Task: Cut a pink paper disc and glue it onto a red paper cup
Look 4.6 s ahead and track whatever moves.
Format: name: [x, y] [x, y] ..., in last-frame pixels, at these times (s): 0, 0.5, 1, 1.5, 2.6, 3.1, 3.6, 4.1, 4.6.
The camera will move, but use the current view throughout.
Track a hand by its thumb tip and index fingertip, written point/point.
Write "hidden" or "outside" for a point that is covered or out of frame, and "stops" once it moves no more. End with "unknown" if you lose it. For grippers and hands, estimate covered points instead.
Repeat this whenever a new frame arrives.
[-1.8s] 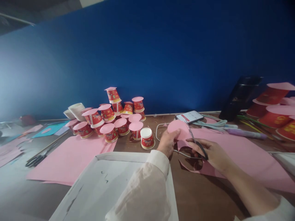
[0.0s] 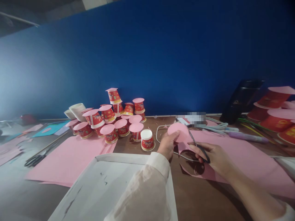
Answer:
right hand: [189, 144]/[189, 148] [189, 144]/[187, 147] [190, 144]/[189, 145] [190, 144]/[190, 148] [189, 145]/[188, 147] [189, 145]/[190, 149] [190, 144]/[193, 153] [191, 143]/[189, 146] [190, 144]/[188, 145]

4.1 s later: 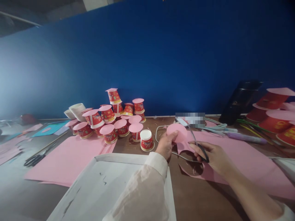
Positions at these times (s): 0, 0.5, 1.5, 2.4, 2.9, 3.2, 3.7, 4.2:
pink paper disc: [177, 133] [175, 130] [173, 130] [175, 134] [188, 124] [185, 126] [186, 124] [189, 127]
black-handled scissors: [197, 144] [195, 144] [197, 143] [198, 144] [204, 139] [204, 138] [204, 140] [204, 142]
left hand: [179, 130]/[176, 130] [175, 130]/[172, 129] [173, 130]/[169, 131] [178, 132]/[174, 130] [192, 123]/[190, 124] [190, 123]/[187, 125] [191, 123]/[186, 128] [193, 126]/[186, 134]
right hand: [189, 144]/[189, 146] [189, 145]/[187, 146] [191, 143]/[190, 147] [191, 142]/[192, 151] [196, 142]/[193, 139] [198, 137]/[193, 138] [199, 137]/[193, 140] [198, 138]/[192, 140]

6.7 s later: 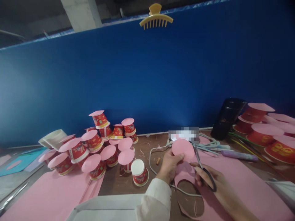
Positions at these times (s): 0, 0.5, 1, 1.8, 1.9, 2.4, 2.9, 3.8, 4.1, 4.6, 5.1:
right hand: [195, 166]/[190, 167] [197, 166]/[193, 173] unknown

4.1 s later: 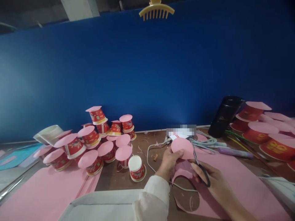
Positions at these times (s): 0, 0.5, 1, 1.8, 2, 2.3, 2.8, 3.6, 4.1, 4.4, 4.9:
left hand: [186, 150]/[182, 146] [184, 148]/[180, 145] [184, 147]/[181, 144] [184, 149]/[181, 146] [184, 149]/[181, 146] [183, 148]/[180, 147] [181, 146]/[178, 146] [182, 147]/[179, 148] [181, 146]/[178, 145] [182, 146]/[179, 146] [183, 148]/[181, 147]
right hand: [191, 163]/[192, 171] [191, 163]/[188, 167] [190, 165]/[186, 161] [191, 164]/[187, 163] stops

